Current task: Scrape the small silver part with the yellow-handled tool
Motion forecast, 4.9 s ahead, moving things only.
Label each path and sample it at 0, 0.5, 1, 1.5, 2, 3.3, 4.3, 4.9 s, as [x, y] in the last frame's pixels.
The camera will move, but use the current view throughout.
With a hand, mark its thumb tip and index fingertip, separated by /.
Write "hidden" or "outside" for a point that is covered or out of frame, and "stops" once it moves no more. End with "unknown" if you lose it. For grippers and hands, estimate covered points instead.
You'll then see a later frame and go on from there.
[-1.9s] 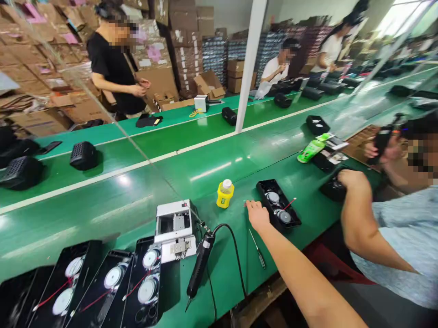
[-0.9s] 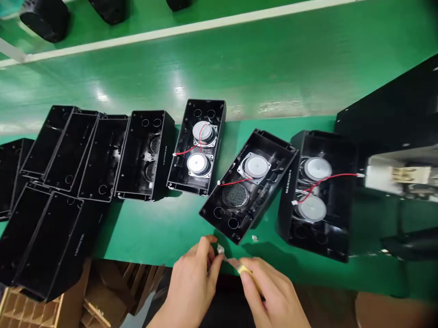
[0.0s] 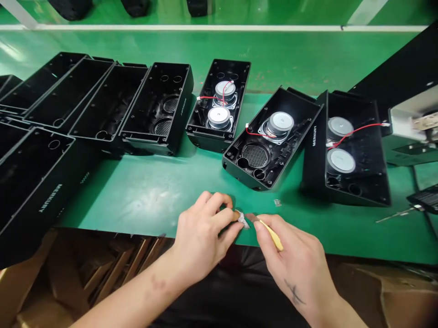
small silver part: [242, 220] [242, 220] [241, 219] [243, 220] [242, 219] [242, 221] [258, 242] outside
yellow-handled blade tool: [267, 231] [264, 231] [268, 238] [266, 233] [265, 229] [253, 225] [274, 232] outside
left hand: [240, 220]/[237, 222] [239, 219]/[236, 225] [237, 220]/[239, 224] [236, 219]/[237, 223] [238, 220]/[235, 225] [237, 220]/[237, 231] [246, 245]/[259, 244] unknown
right hand: [258, 226]/[255, 230] [255, 224]/[254, 235] [262, 229]/[265, 248] [258, 225]/[256, 237] [257, 221]/[253, 230] [258, 227]/[263, 243] [254, 227]/[262, 244] outside

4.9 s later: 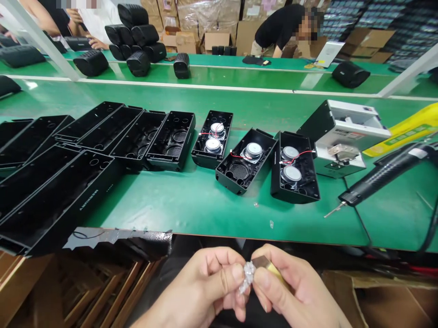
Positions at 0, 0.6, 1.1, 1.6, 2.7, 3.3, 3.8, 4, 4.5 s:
small silver part: [247, 276] [243, 305] [245, 312] outside outside outside [207, 283] [222, 306] outside
yellow-handled blade tool: [272, 271] [273, 299] [274, 326] outside outside outside [276, 326] [265, 323] outside
left hand: [249, 266]/[246, 284] [247, 308]/[240, 315] [233, 323]/[247, 317] outside outside outside [205, 289]/[199, 311] [219, 291]/[199, 322] outside

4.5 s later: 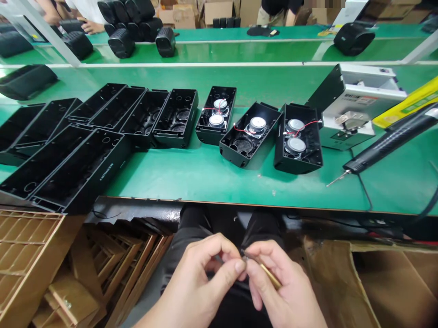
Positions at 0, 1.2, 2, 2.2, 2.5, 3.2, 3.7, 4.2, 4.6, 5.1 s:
small silver part: [244, 261] [210, 187] [210, 192] [215, 193] [215, 186] [212, 190] stops
yellow-handled blade tool: [266, 272] [228, 194] [231, 192] [232, 197] [232, 198] [225, 196] [227, 193] [213, 188] [216, 191] [235, 177]
left hand: [246, 262]/[240, 273] [203, 197]/[209, 192] [206, 195]/[208, 197] [205, 195]/[212, 193] [209, 192]/[213, 195] [209, 188]/[207, 195] [209, 188]/[206, 196] [207, 189]/[206, 197] [209, 189]/[208, 197] [208, 190]/[211, 192]
right hand: [250, 257]/[244, 262] [224, 190]/[217, 193] [221, 188]/[220, 195] [226, 197]/[222, 196] [227, 193]/[225, 191] [221, 189]/[222, 196] [222, 187]/[222, 195] [219, 188]/[219, 197] [222, 190]/[221, 204] [239, 184]/[233, 175]

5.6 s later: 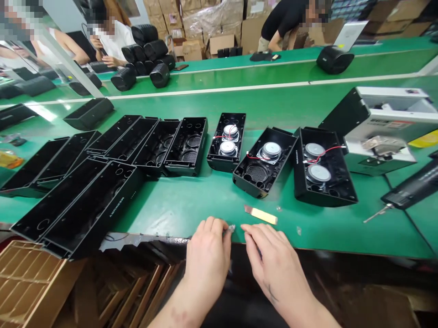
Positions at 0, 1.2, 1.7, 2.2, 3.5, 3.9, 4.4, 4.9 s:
small silver part: [231, 229] [252, 297] outside outside outside outside outside outside
left hand: [224, 231]/[228, 235] [263, 303]/[247, 304] outside outside outside outside outside outside
right hand: [251, 236]/[240, 232] [253, 292]/[253, 310] outside outside outside outside outside outside

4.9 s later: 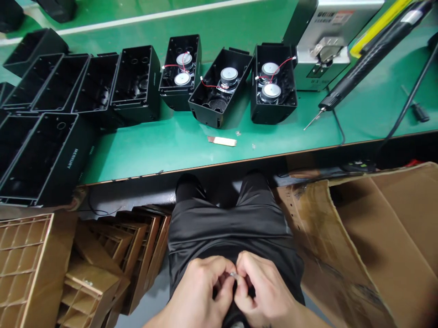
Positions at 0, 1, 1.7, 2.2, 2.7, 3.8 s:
small silver part: [233, 274] [232, 252] hidden hidden hidden hidden
left hand: [235, 277]/[237, 287] [247, 264]/[229, 261] unknown
right hand: [243, 279]/[245, 286] [234, 250]/[236, 261] unknown

